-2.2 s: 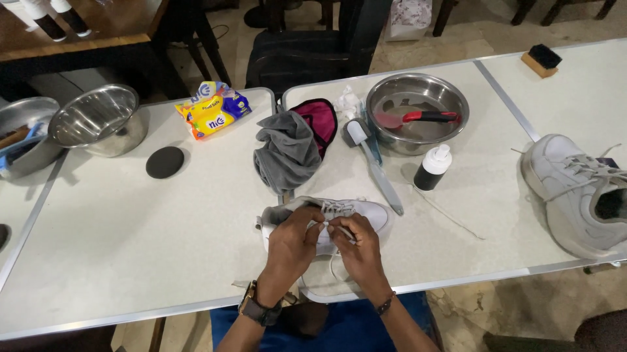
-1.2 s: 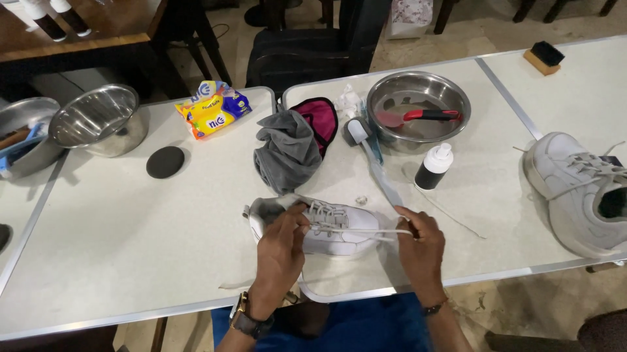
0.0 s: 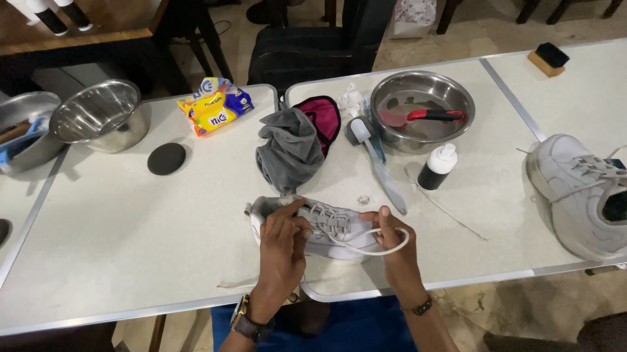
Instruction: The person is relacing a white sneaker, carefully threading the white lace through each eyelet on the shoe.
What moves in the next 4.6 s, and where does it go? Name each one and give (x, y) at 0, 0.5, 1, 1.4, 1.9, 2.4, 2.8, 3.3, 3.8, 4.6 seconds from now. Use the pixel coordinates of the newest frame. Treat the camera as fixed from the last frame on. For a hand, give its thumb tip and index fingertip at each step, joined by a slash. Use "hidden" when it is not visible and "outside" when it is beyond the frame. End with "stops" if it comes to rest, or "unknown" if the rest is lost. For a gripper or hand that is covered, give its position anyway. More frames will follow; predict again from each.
white sneaker: (320, 228) (320, 231) (326, 232) (335, 235) (330, 238) stops
white shoelace: (348, 241) (344, 247) (351, 244) (355, 248) (351, 249) (331, 235) (314, 234) (312, 233) (308, 233) (296, 235)
left hand: (299, 229)/(306, 231) (302, 232)/(304, 224) (311, 231)/(321, 232) (317, 240)/(328, 241) (315, 239)/(324, 240) (271, 236)/(275, 236) (208, 228)/(205, 228) (177, 225)/(172, 228) (138, 228)/(134, 231) (28, 246)/(16, 254)
right hand: (385, 208)/(358, 221) (361, 216)/(342, 229) (390, 206)/(352, 211) (368, 211)/(353, 215) (360, 210)/(364, 233) (358, 212)/(365, 234) (354, 217)/(351, 213) (349, 231)/(349, 215) (348, 230)/(349, 215) (346, 227)/(348, 216)

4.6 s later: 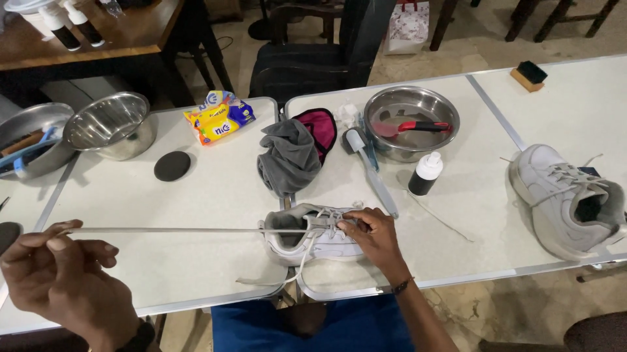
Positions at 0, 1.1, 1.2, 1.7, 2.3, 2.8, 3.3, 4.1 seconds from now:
white shoelace: (294, 231) (325, 233) (324, 234) (318, 236) (336, 234) (324, 233) (325, 242) (324, 244)
left hand: (61, 233)/(53, 238) (305, 243)/(309, 242) (305, 244)/(306, 243) (305, 246)/(305, 249) (332, 224)/(332, 221) (312, 225)/(314, 225) (330, 260)/(329, 258) (323, 261)/(326, 262)
right hand: (340, 226)/(342, 217) (343, 213)/(349, 218) (344, 211)/(350, 221) (349, 207)/(352, 216) (352, 205)/(354, 215) (349, 209)/(352, 218) (335, 259)/(323, 263) (335, 267)/(326, 265)

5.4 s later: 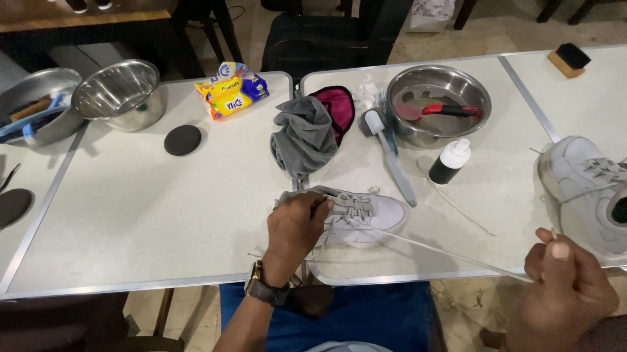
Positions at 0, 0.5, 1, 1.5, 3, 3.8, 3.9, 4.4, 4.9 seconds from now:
white sneaker: (341, 218) (340, 219) (338, 216) (338, 215) (334, 232) stops
white shoelace: (377, 230) (344, 226) (337, 217) (336, 216) (340, 229) (340, 228) (339, 228) (330, 224) (333, 223)
left hand: (329, 203)/(322, 206) (323, 207)/(323, 198) (329, 203)/(329, 193) (328, 203)/(334, 192) (316, 217)/(340, 207) (317, 212)/(335, 196) (315, 210)/(335, 195) (321, 201)/(336, 193) (333, 197)/(336, 191)
right hand: (557, 242)/(539, 240) (404, 220)/(390, 230) (353, 217)/(346, 223) (344, 215)/(343, 218) (410, 235)/(407, 227) (361, 248)/(359, 239) (354, 247)/(351, 239) (329, 238)/(330, 243) (335, 237)/(334, 240)

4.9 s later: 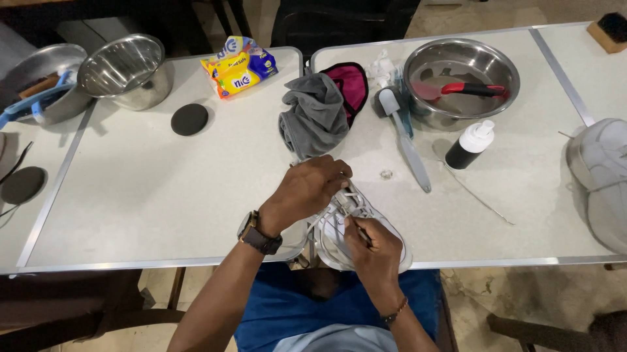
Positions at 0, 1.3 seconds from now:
left hand: (345, 181)/(348, 175) (339, 202)/(347, 192)
right hand: (346, 223)/(345, 227) (339, 212)/(346, 231)

